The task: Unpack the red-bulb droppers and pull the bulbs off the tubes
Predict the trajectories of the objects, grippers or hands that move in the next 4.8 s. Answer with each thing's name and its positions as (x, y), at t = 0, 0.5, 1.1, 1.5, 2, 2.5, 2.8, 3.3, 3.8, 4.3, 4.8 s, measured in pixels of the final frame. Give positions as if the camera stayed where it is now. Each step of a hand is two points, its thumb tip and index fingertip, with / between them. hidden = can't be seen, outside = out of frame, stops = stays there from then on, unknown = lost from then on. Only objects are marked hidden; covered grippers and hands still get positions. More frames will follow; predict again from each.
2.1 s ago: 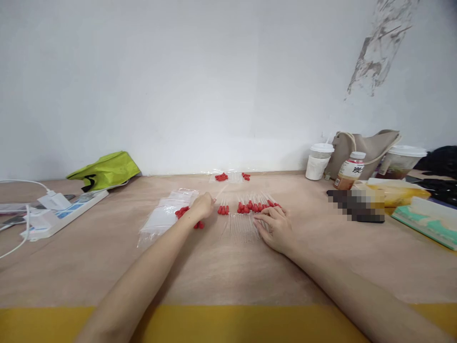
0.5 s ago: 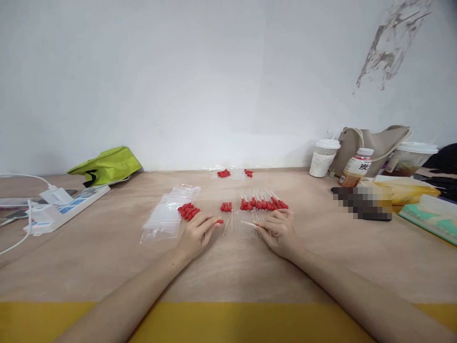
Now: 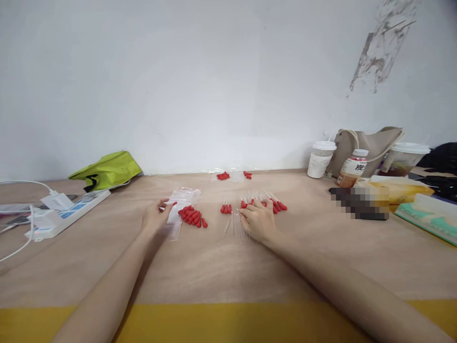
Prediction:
red rubber bulb: (174, 204) (175, 214) (176, 212) (176, 212) (176, 212) (176, 212) hidden hidden hidden hidden hidden
red rubber bulb: (226, 210) (226, 210) (226, 210) (226, 218) (226, 230) (224, 233) (209, 210) (178, 204) hidden hidden hidden
clear dropper tube: (227, 200) (227, 200) (227, 200) (221, 194) (240, 230) (240, 234) (252, 217) (244, 214) hidden hidden hidden
left hand: (171, 205)/(169, 200) (173, 205)/(174, 207) (223, 205)/(219, 209) (219, 200)/(216, 204) (227, 232)/(228, 229) (220, 233)/(220, 237) (203, 216)/(208, 210) (178, 207)/(177, 206) (180, 203)/(180, 200) (227, 209)/(219, 211) (217, 210)/(216, 212)
right hand: (243, 214)/(240, 215) (230, 233)/(233, 222) (266, 211)/(265, 215) (265, 215)/(263, 217) (249, 232)/(245, 224) (255, 232)/(252, 235) (261, 220)/(256, 219) (245, 217)/(242, 218) (236, 236)/(238, 224) (246, 220)/(247, 217) (260, 208)/(261, 198)

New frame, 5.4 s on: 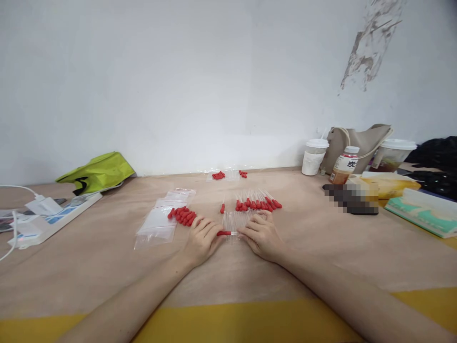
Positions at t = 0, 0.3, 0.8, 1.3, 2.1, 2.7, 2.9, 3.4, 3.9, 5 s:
red rubber bulb: (224, 233) (228, 237) (226, 240) (186, 199) (173, 213) hidden hidden hidden hidden hidden
clear dropper tube: (236, 233) (237, 236) (238, 239) (245, 214) hidden hidden hidden hidden hidden hidden
red rubber bulb: (223, 209) (223, 209) (223, 209) (223, 209) (223, 209) (223, 209) (223, 209) (223, 220) (223, 233) (192, 211)
clear dropper tube: (224, 199) (224, 199) (224, 199) (224, 199) (224, 199) (224, 199) (224, 199) (225, 195) (239, 234) (256, 217)
left hand: (224, 235)/(224, 230) (228, 239)/(230, 234) (226, 237)/(220, 241) (184, 208)/(189, 199) (174, 206)/(171, 205) (178, 204)/(175, 200) (211, 206)/(209, 208) (225, 198)/(221, 198) (219, 233)/(220, 233) (188, 216)/(194, 211)
right hand: (241, 233)/(238, 231) (241, 234)/(239, 235) (244, 236)/(243, 239) (253, 218)/(247, 215) (233, 227)/(235, 220) (242, 213)/(245, 216) (256, 206)/(261, 216) (262, 210)/(265, 219) (244, 234)/(242, 218) (259, 221)/(256, 222)

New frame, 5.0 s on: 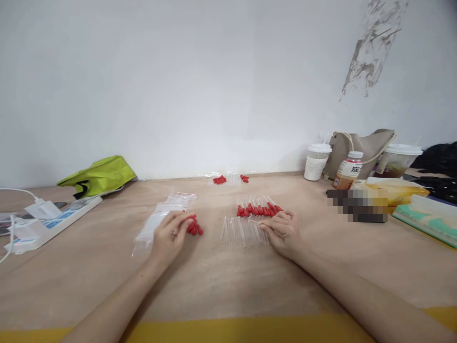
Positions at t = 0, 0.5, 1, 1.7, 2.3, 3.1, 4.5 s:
red rubber bulb: (192, 217) (167, 203) (175, 207) (174, 215) (170, 214) hidden hidden
clear dropper tube: (258, 224) (244, 212) (234, 226) hidden hidden hidden hidden
left hand: (189, 221)/(195, 216) (167, 208)/(162, 203) (171, 210)/(171, 209) (174, 210)/(173, 211) (169, 208)/(169, 210) (201, 223)/(204, 219) (230, 246)/(231, 244)
right hand: (262, 227)/(259, 228) (246, 215)/(243, 218) (234, 227)/(234, 223) (232, 231)/(235, 227) (275, 202)/(275, 204) (262, 209)/(257, 208) (247, 241)/(244, 243)

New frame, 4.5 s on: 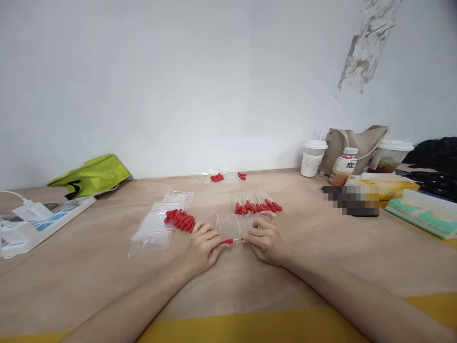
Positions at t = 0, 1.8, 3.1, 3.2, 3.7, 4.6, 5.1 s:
clear dropper tube: (239, 241) (230, 229) hidden hidden hidden hidden hidden
red rubber bulb: (238, 210) (238, 210) (237, 211) (235, 210) (217, 235) (216, 241) (177, 205)
clear dropper tube: (237, 199) (237, 199) (238, 199) (237, 197) (234, 230) (242, 239) (248, 217)
right hand: (245, 239)/(242, 240) (229, 230)/(232, 227) (266, 213)/(267, 219) (267, 213)/(267, 218) (245, 237)/(242, 221) (250, 237)/(249, 240) (253, 219)/(247, 217)

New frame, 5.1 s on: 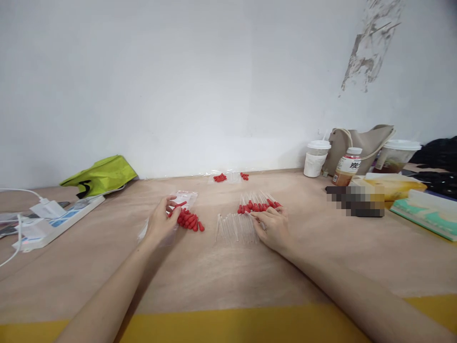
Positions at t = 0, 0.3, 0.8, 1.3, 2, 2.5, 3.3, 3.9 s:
red rubber bulb: (182, 204) (180, 212) (176, 212) hidden hidden hidden hidden hidden
clear dropper tube: (251, 215) (247, 219) (243, 228) hidden hidden hidden hidden hidden
red rubber bulb: (241, 210) (241, 210) (241, 210) (241, 210) (228, 216) (227, 234) (219, 236) (180, 203)
clear dropper tube: hidden hidden hidden (240, 199) (242, 209) (239, 234) (248, 232) (250, 217)
left hand: (180, 207)/(178, 197) (185, 212)/(185, 210) (183, 209)/(182, 209) (238, 214)/(233, 213) (229, 215)/(227, 216) (225, 236)/(224, 235) (219, 238)/(222, 238) (177, 205)/(175, 198)
right hand: (255, 218)/(250, 216) (252, 220)/(247, 218) (243, 229)/(245, 223) (265, 211)/(265, 214) (265, 214)/(263, 209) (244, 234)/(239, 230) (254, 231)/(252, 233) (255, 218)/(251, 219)

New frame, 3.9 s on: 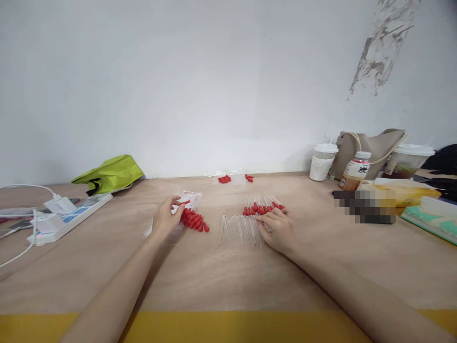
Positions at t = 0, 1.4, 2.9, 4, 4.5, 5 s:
red rubber bulb: (245, 212) (246, 213) (234, 239) (203, 207) (174, 199) (178, 201)
clear dropper tube: hidden (247, 202) (245, 238) (264, 214) (263, 222) (260, 228)
left hand: (183, 204)/(180, 197) (249, 208)/(239, 213) (234, 239)/(233, 239) (199, 214)/(204, 205) (173, 203)/(167, 196) (176, 203)/(172, 199)
right hand: (260, 220)/(256, 221) (271, 215)/(272, 222) (251, 237)/(250, 239) (273, 217)/(269, 216) (268, 221)/(265, 221) (261, 230)/(264, 221)

